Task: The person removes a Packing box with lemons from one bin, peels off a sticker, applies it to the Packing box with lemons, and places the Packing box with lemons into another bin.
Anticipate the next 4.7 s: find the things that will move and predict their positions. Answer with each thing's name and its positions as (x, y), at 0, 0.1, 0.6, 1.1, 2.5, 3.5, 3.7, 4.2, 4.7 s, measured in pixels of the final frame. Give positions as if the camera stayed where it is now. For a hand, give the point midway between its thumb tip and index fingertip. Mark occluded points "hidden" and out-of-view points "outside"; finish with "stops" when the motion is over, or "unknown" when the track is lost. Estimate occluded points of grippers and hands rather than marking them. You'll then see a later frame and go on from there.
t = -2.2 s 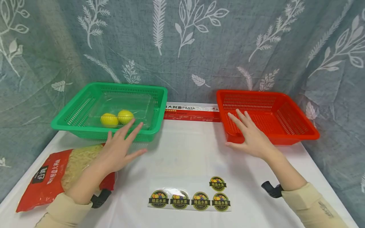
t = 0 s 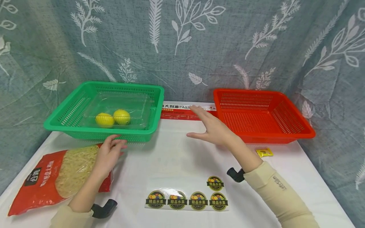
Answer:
left hand: (116, 135) (115, 135) (109, 129) stops
right hand: (181, 120) (180, 120) (172, 120) (160, 118) (130, 113) (125, 112) (128, 111) (128, 112) (125, 111)

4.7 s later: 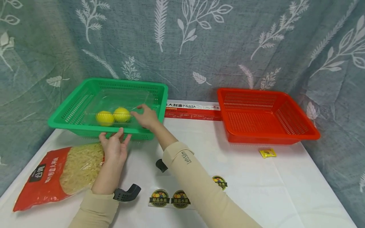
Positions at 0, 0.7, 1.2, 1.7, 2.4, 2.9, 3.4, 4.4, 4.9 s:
clear plastic box with lemons: (119, 108) (120, 109) (121, 109) (121, 104) (123, 105) (124, 99) (134, 95) (172, 111) (185, 123)
right hand: (129, 110) (131, 111) (132, 110) (136, 109) (147, 99) (152, 96) (165, 93) (201, 109) (215, 122)

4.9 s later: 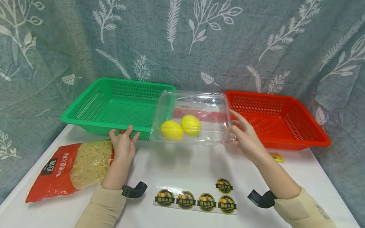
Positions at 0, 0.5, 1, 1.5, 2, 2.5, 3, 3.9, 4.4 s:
clear plastic box with lemons: (192, 118) (199, 127) (204, 132) (204, 138) (204, 141) (205, 145) (203, 146) (201, 141) (201, 140)
right hand: (221, 119) (227, 128) (231, 132) (230, 138) (230, 141) (231, 145) (227, 147) (224, 141) (223, 140)

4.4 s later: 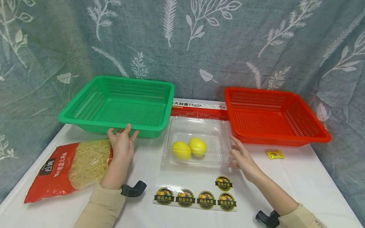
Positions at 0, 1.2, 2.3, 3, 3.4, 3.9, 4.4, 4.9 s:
white backing sheet with stickers: (195, 187) (195, 187) (195, 187) (195, 187) (195, 187) (195, 187) (195, 187) (209, 188)
left hand: (119, 123) (127, 133) (152, 159) (169, 167) (179, 170) (193, 175) (199, 178) (202, 180)
right hand: (222, 143) (226, 147) (229, 165) (223, 170) (221, 172) stops

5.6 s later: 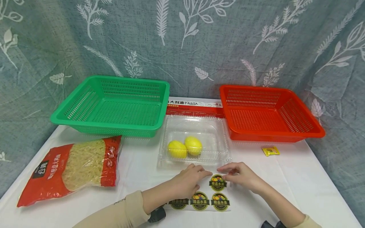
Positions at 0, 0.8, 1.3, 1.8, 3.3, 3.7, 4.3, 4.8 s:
round black and gold fruit sticker: (218, 183) (218, 182) (218, 185) (219, 186) (219, 185) (218, 184) (214, 181) (210, 177)
white backing sheet with stickers: (202, 189) (202, 189) (201, 190) (202, 191) (197, 191) (191, 187) stops
right hand: (212, 172) (211, 174) (212, 175) (214, 177) (213, 175) (213, 174) (209, 170) (206, 167)

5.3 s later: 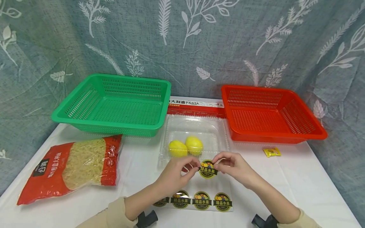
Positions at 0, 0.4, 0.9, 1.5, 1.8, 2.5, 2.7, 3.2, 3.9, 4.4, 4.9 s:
round black and gold fruit sticker: (208, 169) (202, 156) (200, 147) (198, 137) (196, 132) stops
left hand: (192, 167) (187, 155) (185, 146) (184, 136) (182, 131) (182, 131) (182, 132) (182, 133) (179, 132) (174, 136) (169, 139)
right hand: (205, 163) (204, 158) (202, 149) (198, 138) (195, 134) (194, 132) (194, 132) (195, 133) (196, 132) (202, 131) (213, 131)

